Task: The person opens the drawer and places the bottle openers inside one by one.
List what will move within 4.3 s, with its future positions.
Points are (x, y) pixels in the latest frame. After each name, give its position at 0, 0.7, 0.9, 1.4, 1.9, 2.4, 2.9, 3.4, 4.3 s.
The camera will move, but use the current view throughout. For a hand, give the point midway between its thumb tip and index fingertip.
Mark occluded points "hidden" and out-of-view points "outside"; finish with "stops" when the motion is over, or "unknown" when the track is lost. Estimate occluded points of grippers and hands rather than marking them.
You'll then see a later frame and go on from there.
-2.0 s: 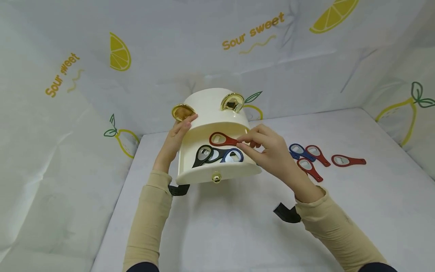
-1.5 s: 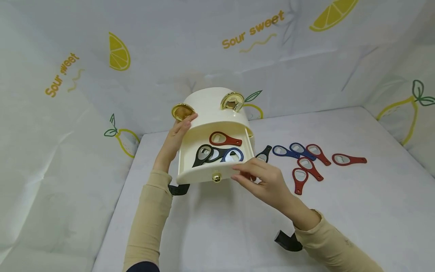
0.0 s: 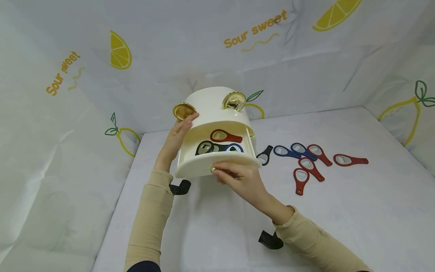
cream arched drawer with gold knob: (217, 153) (216, 139) (217, 136) stops
right hand: (219, 173) (218, 149) (218, 144) (217, 139) (219, 141) (225, 151) (222, 156) (223, 158) (226, 174)

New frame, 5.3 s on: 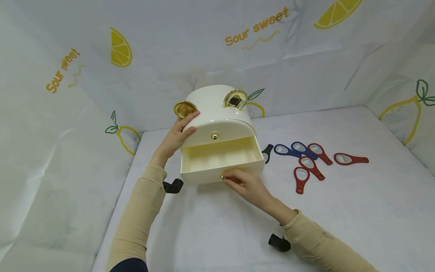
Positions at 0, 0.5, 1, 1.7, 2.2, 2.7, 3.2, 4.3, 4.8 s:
red bottle opener: (301, 179) (301, 179) (301, 179) (301, 179) (301, 179) (301, 179) (297, 177) (298, 163) (278, 150)
right hand: (228, 182) (230, 188) (229, 193) (266, 190) (299, 176) (305, 183) (311, 184) (313, 170) (294, 157)

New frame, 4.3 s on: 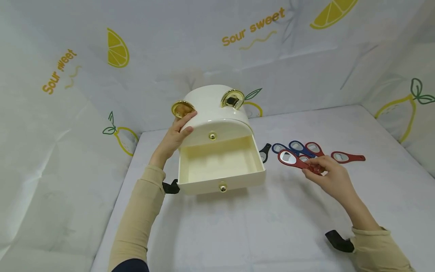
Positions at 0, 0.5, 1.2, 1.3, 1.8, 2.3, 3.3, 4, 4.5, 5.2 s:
red bottle opener: (295, 162) (276, 149) (219, 155) (216, 157) (213, 169) (210, 172) stops
right hand: (311, 169) (292, 155) (234, 159) (231, 162) (226, 170) (224, 170) (223, 162) (254, 150) (289, 150) (318, 165)

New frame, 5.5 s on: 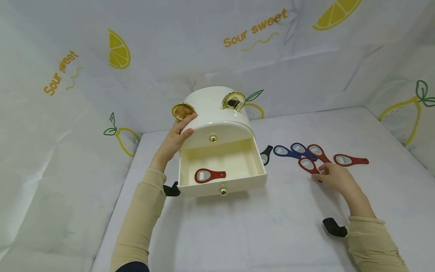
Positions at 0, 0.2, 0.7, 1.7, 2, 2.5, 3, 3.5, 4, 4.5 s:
red bottle opener: (311, 168) (310, 168) (310, 169) (285, 149) (267, 148) (239, 154) (229, 160) (219, 162) stops
right hand: (323, 175) (324, 178) (325, 178) (302, 158) (285, 156) (256, 157) (245, 163) (234, 162) (232, 160) (232, 153)

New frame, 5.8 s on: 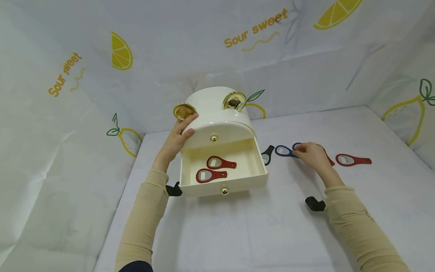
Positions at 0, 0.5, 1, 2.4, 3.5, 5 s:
blue bottle opener: (288, 152) (289, 152) (289, 155) (267, 141) (236, 159) (238, 164)
right hand: (300, 151) (302, 157) (304, 161) (284, 148) (251, 160) (247, 161)

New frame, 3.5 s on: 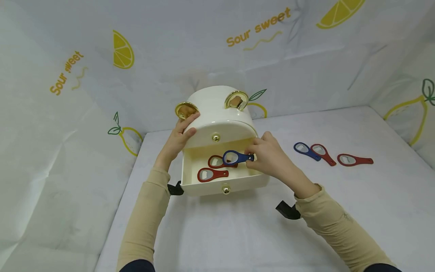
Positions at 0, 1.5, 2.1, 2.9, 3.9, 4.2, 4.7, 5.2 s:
cream rectangular drawer with gold knob: (224, 169) (224, 169) (224, 169) (224, 169) (220, 160) (220, 157) (220, 154) (221, 153)
right hand: (253, 159) (249, 161) (241, 179) (228, 196) (221, 174) (221, 167) (223, 157) (223, 154)

